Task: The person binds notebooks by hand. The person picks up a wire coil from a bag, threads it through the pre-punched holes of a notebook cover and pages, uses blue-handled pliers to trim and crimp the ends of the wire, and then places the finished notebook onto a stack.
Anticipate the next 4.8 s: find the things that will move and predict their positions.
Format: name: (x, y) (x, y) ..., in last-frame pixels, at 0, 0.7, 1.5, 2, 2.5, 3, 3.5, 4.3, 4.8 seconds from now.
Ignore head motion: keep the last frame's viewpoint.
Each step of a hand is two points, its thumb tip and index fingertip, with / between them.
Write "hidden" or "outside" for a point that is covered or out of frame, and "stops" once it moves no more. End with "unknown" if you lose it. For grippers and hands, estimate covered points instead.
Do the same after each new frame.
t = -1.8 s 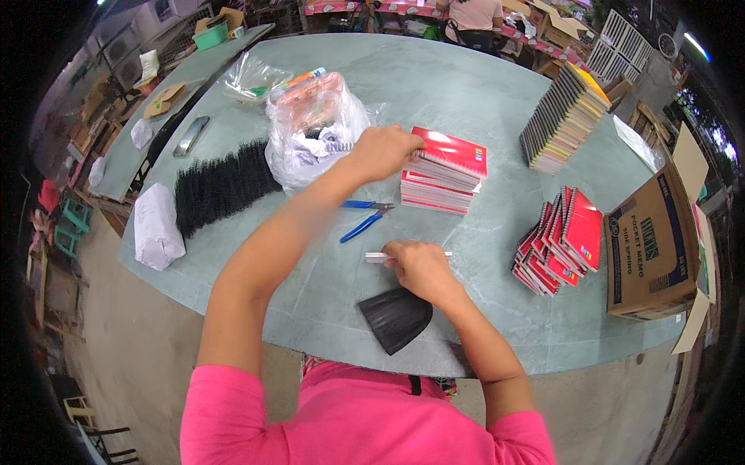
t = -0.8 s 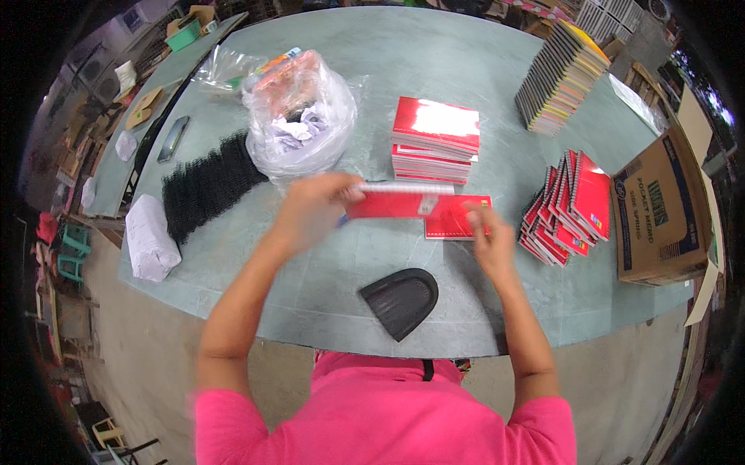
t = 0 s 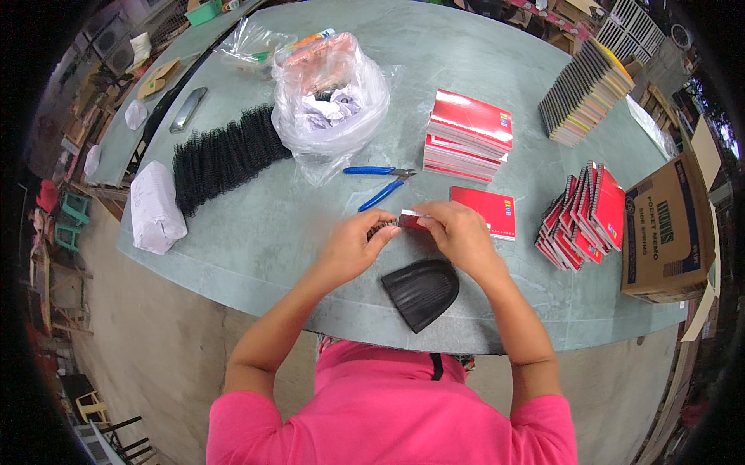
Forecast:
red pocket notebook: (428, 223) (430, 222) (463, 219) (451, 222) (442, 224) (443, 225) (438, 226) (438, 225) (433, 215)
black rubber pad: (421, 293) (421, 293) (404, 214) (400, 234) (428, 247) (450, 251) (443, 280) (419, 285) (419, 285)
black wire coil: (381, 228) (416, 208) (387, 159) (405, 181) (426, 210) (440, 214) (434, 220) (440, 221) (433, 208)
left hand: (393, 231)/(391, 222) (404, 222)/(394, 211) (404, 215)/(421, 180) (396, 226)/(406, 196) (419, 236)/(435, 213) (437, 228)/(449, 207) (444, 260)/(453, 240) (441, 232)/(435, 213) (481, 243)/(478, 231)
right hand: (425, 222)/(422, 209) (422, 214)/(427, 203) (476, 215)/(477, 208) (462, 225)/(463, 214) (450, 237)/(450, 224) (445, 241)/(442, 227) (446, 242)/(441, 225) (450, 234)/(447, 223) (469, 237)/(467, 229)

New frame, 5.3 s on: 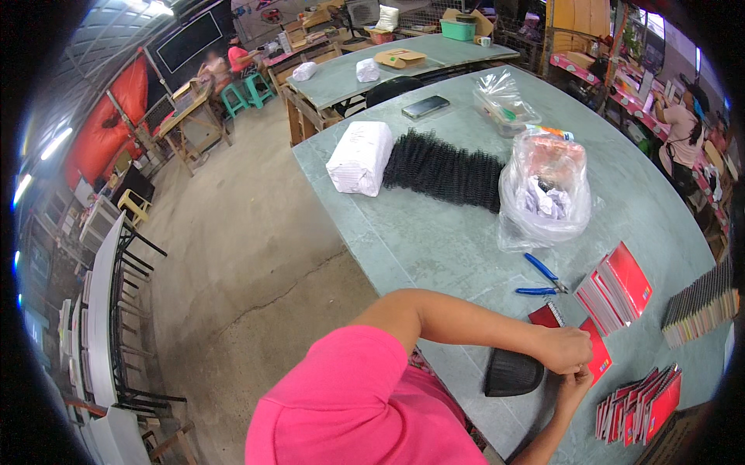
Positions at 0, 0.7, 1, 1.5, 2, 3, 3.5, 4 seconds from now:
red pocket notebook: (554, 329) (555, 337) (559, 345) (557, 333) (558, 334) (619, 358) (661, 406) (671, 394)
blue-handled pliers: (544, 280) (555, 283) (538, 286) (527, 313) (522, 316) (505, 286) stops
black wire coil: (560, 321) (558, 329) (563, 336) (559, 314) (559, 319) (627, 349) (657, 388) (666, 378)
left hand: (567, 370)/(575, 364) (552, 297)/(561, 277) (520, 293)/(540, 272) (521, 324)/(521, 320) (528, 319)/(527, 326) (558, 211)/(559, 204) (568, 253)/(575, 245) (599, 284)/(611, 277)
right hand: (569, 360)/(564, 365) (566, 359)/(577, 347) (567, 364)/(577, 354) (555, 314)/(558, 295) (555, 317)/(564, 313) (626, 382)/(640, 368) (637, 444)/(644, 429) (645, 402)/(655, 391)

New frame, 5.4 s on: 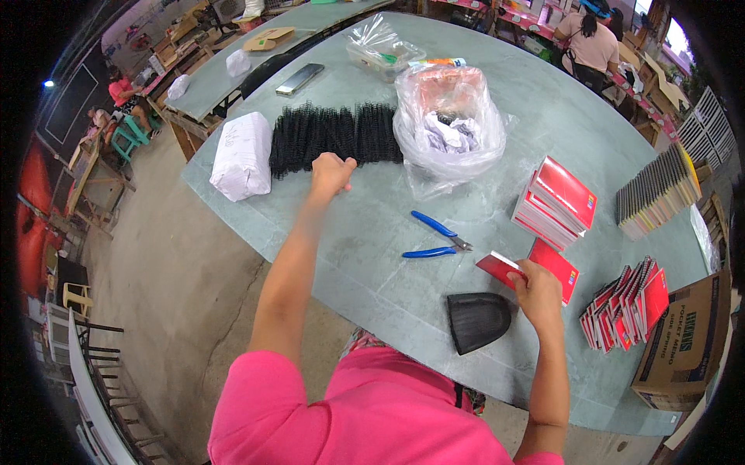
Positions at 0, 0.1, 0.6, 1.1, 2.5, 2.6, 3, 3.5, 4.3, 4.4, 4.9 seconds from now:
red pocket notebook: (505, 271) (505, 273) (506, 266) (504, 266) (514, 272) (510, 267) (511, 274) (513, 291) (534, 277) (519, 261) (532, 271)
black rubber pad: (478, 321) (478, 321) (478, 321) (478, 321) (495, 262) (503, 231) (497, 273) (512, 292) (499, 310) (481, 327) (463, 321)
black wire coil: (347, 163) (342, 163) (466, 237) (447, 241) (480, 211) (483, 215) (494, 228) (495, 235) (496, 243) (525, 242) (528, 268)
left hand: (356, 158)/(345, 176) (348, 157)/(338, 167) (465, 239)/(467, 229) (480, 250)/(479, 240) (473, 250)/(497, 217) (477, 238)/(502, 211) (488, 261)/(509, 247) (507, 263)/(522, 246) (513, 293)/(528, 274) (497, 309)/(512, 290) (518, 270)/(520, 259)
right hand: (513, 276)/(519, 269) (513, 277)/(520, 269) (495, 258)/(497, 251) (494, 261)/(494, 251) (525, 278)/(526, 271) (521, 279)/(523, 271) (515, 282)/(519, 269) (504, 289)/(505, 275) (529, 279)/(530, 270) (532, 275)/(533, 265) (536, 279)/(538, 268)

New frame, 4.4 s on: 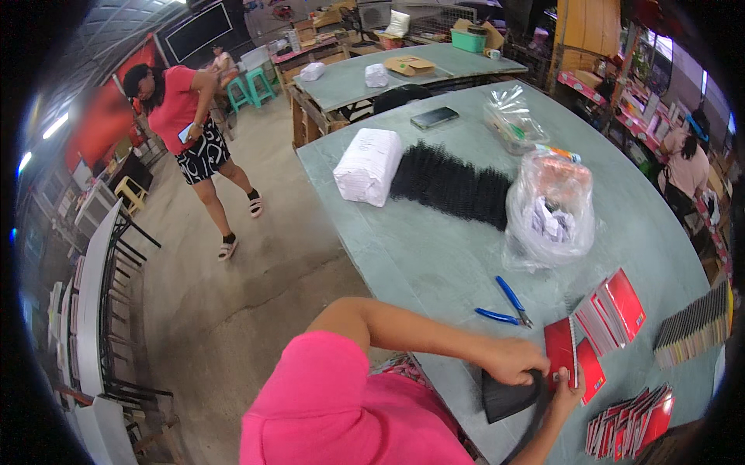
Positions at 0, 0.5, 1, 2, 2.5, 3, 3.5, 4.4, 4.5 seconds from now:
red pocket notebook: (561, 352) (568, 364) (563, 370) (544, 347) (554, 359) (556, 350) (554, 344) stops
blue-handled pliers: (509, 308) (509, 308) (509, 308) (509, 308) (509, 308) (495, 309) (525, 323) (519, 329) (518, 330)
black rubber pad: (510, 393) (497, 383) stops
black wire coil: (573, 337) (566, 360) (562, 355) (545, 332) (558, 352) (565, 335) (553, 324) stops
left hand: (527, 384)/(546, 373) (558, 358)/(564, 349) (553, 364)/(561, 353) (558, 377)/(570, 369) (564, 368)/(583, 354) (474, 306)/(502, 295) (513, 334)/(515, 330) (528, 323)/(523, 344) (528, 323)/(524, 344)
right hand: (566, 368)/(571, 359) (568, 372)/(573, 363) (575, 374)/(576, 366) (552, 371)/(548, 367) (550, 370)/(554, 363) (556, 359)/(572, 344) (547, 328)/(549, 313) (548, 330)/(555, 328) (548, 330)/(556, 327)

